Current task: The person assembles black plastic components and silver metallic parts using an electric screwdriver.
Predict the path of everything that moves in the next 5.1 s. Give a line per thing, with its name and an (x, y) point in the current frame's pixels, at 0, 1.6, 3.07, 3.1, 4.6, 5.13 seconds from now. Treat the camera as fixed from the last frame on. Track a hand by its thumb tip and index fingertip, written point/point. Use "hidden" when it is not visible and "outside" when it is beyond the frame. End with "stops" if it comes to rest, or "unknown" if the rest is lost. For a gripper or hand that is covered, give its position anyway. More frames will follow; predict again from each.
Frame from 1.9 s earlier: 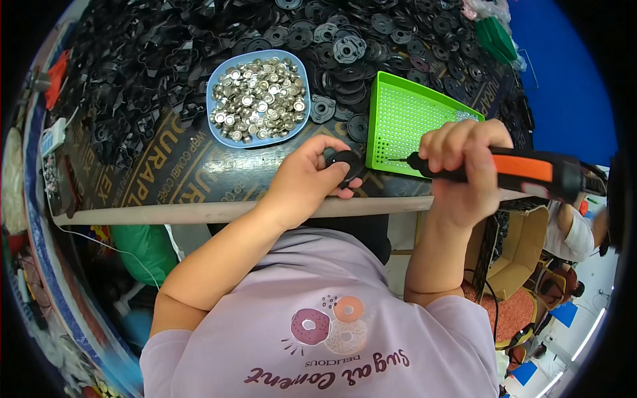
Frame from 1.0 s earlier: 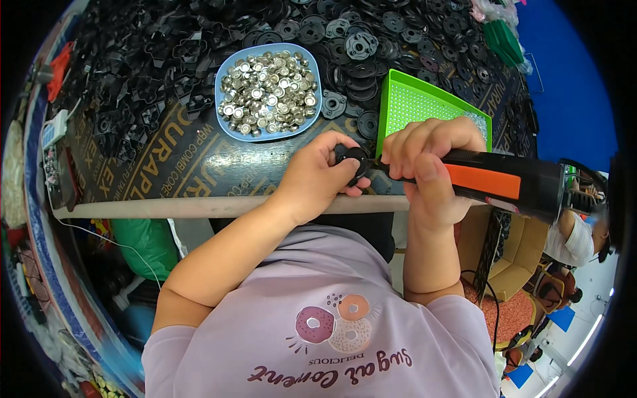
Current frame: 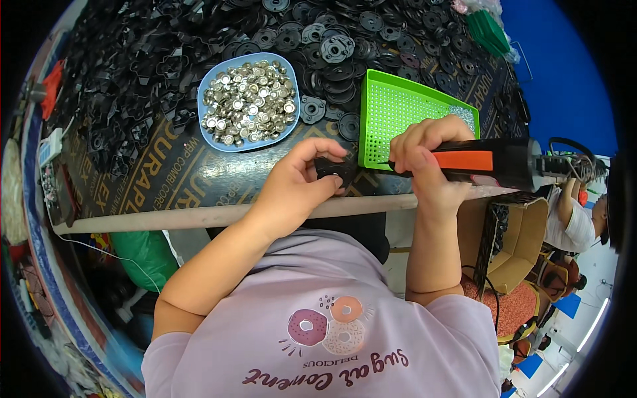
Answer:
black and orange electric screwdriver: (470, 162) (453, 191) (448, 73) stops
left hand: (339, 178)/(342, 152) (334, 161)/(338, 149) (168, 111)/(156, 106) (165, 115)/(154, 106) (232, 145)/(232, 118) (241, 154)/(237, 112)
right hand: (399, 152)/(428, 147) (357, 184)/(393, 169) (265, 113)/(263, 103) (266, 114)/(265, 104) (255, 135)/(249, 119) (261, 145)/(260, 133)

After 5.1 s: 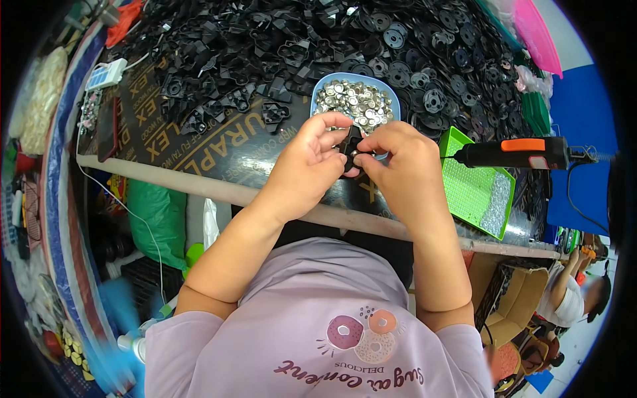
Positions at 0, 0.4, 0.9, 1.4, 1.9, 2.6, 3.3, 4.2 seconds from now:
black plastic bracket: (349, 147) (348, 147) (345, 128) (332, 126) (351, 144) (356, 160) (352, 166) (351, 170)
silver metal cap: hidden (353, 159) (355, 155) (357, 151) (359, 147) (360, 157) (355, 164) (353, 169)
black plastic disc: (404, 143) (404, 143) (404, 143) (404, 143) (404, 143) (404, 143) (386, 172) (378, 168)
left hand: (344, 159)/(351, 122) (347, 159)/(351, 123) (339, 144)/(350, 108) (328, 138)/(335, 98) (348, 157)/(356, 117) (351, 167)/(361, 134) (347, 173)/(358, 142) (343, 177)/(354, 145)
right hand: (364, 158)/(370, 148) (363, 155)/(363, 146) (367, 146)/(355, 135) (368, 144)/(360, 133) (363, 150)/(366, 144) (411, 174)/(408, 149) (392, 191)/(396, 169) (398, 198)/(398, 183)

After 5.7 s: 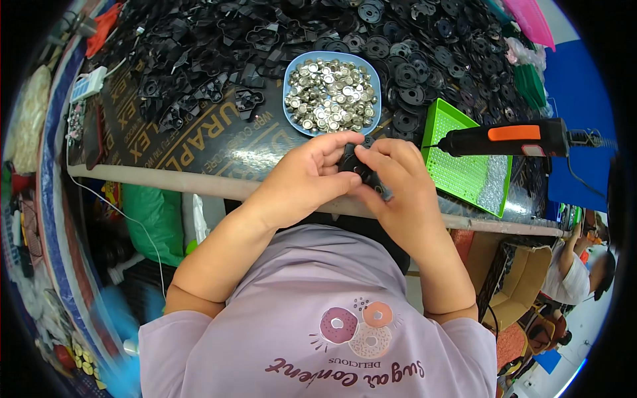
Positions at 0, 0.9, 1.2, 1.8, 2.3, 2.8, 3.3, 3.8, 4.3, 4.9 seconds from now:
black and orange electric screwdriver: (504, 138) (520, 164) (514, 160) (519, 188) (507, 185) (504, 201) (517, 176) (514, 174) (528, 191) (507, 196)
black plastic bracket: (348, 161) (390, 176) (389, 176) (392, 175) (392, 176) (393, 177) (385, 171) stops
black plastic disc: (360, 166) (392, 185) (392, 184) (395, 183) (395, 184) (394, 184) (391, 179) stops
left hand: (352, 178)/(364, 139) (396, 186)/(397, 170) (397, 186)/(397, 170) (400, 185)/(400, 171) (400, 185)/(400, 172) (402, 185)/(403, 174) (396, 178)/(393, 167) (396, 175)/(399, 161) stops
right hand: (362, 191)/(365, 154) (478, 144)/(492, 147) (468, 140)/(484, 143) (514, 184)/(498, 168) (453, 169)/(473, 164) (448, 200)/(460, 178) (480, 152)/(492, 156) (475, 148)/(487, 154) (523, 174)/(516, 167) (448, 172)/(471, 169)

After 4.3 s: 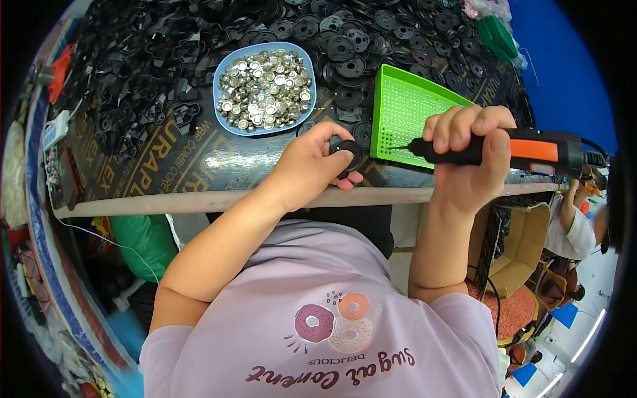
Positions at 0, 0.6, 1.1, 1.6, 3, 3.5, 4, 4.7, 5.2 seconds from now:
black and orange electric screwdriver: (498, 150) (467, 163) (480, 177) (480, 131) (465, 168) (461, 170) (479, 177) (453, 164) (450, 182)
black plastic bracket: (339, 150) (338, 151) (337, 151) (340, 159) (342, 159) (343, 159) (234, 236) hidden hidden
black plastic disc: (347, 157) (345, 157) (344, 157) (351, 164) (346, 161) (347, 161) (236, 236) hidden hidden
left hand: (351, 156)/(352, 144) (351, 155)/(351, 143) (351, 156)/(351, 145) (349, 173)/(355, 148) (346, 155)/(351, 148) (345, 155)/(352, 149) (230, 242)/(239, 230) (351, 212)/(346, 181) (316, 184)/(312, 158)
right hand: (491, 130)/(482, 124) (390, 144)/(421, 136) (431, 208)/(434, 155) (435, 111)/(453, 114) (416, 161)/(422, 147) (409, 173)/(414, 147) (519, 224)/(469, 154) (488, 172)/(434, 151) (410, 217)/(413, 153)

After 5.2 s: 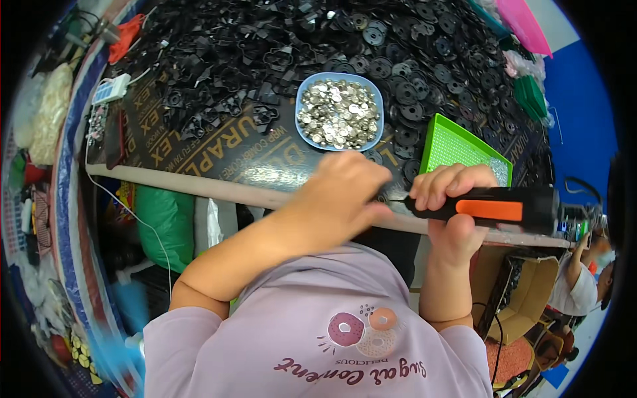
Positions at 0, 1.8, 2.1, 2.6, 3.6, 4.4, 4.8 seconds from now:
black and orange electric screwdriver: (483, 207) (495, 183) stops
black plastic bracket: hidden (319, 136) (324, 139) (324, 152) (325, 158) (344, 167) (347, 169)
silver metal cap: hidden (327, 141) (327, 146) (325, 149) (327, 156) hidden hidden
black plastic disc: (372, 158) hidden hidden (368, 160) (368, 175) (350, 172) (354, 174)
left hand: (373, 201)/(377, 179) (318, 147)/(324, 116) (323, 150)/(327, 119) (317, 153)/(319, 125) (317, 166)/(326, 129) (343, 181)/(357, 144) (354, 180)/(358, 153)
right hand: (457, 225)/(460, 184) (332, 141)/(336, 136) (334, 145)/(338, 142) (376, 175)/(379, 161) (370, 191)/(375, 170) (357, 193)/(359, 158) (366, 199)/(373, 161)

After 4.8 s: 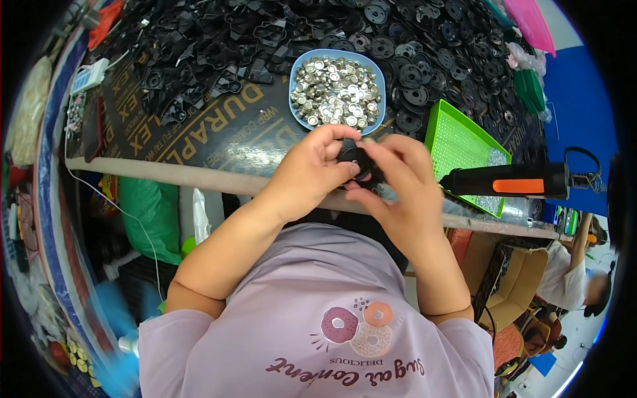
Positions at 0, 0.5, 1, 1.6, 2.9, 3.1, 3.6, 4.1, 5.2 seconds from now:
black and orange electric screwdriver: (508, 181) (518, 182) (511, 153) (520, 164) (501, 194) (504, 197) (513, 159) (511, 157) (504, 195)
black plastic bracket: (347, 155) (387, 173) (391, 173) (392, 173) (394, 175) (394, 175) (387, 169) stops
black plastic disc: (357, 162) (391, 181) (395, 181) (396, 182) (397, 183) (396, 183) (395, 180) (392, 176) (392, 175)
left hand: (354, 168)/(358, 137) (392, 185)/(398, 165) (397, 185)/(399, 167) (398, 185)/(400, 168) (399, 184)/(403, 170) (399, 186)/(403, 171) (395, 180)/(395, 161) (394, 176)/(397, 165) (397, 174)/(397, 164)
right hand: (368, 189)/(380, 149) (507, 194)/(501, 162) (479, 131)/(491, 134) (501, 140)/(508, 142) (461, 182)/(469, 172) (469, 205)/(475, 177) (482, 135)/(497, 140) (480, 133)/(494, 137) (467, 179)/(472, 173)

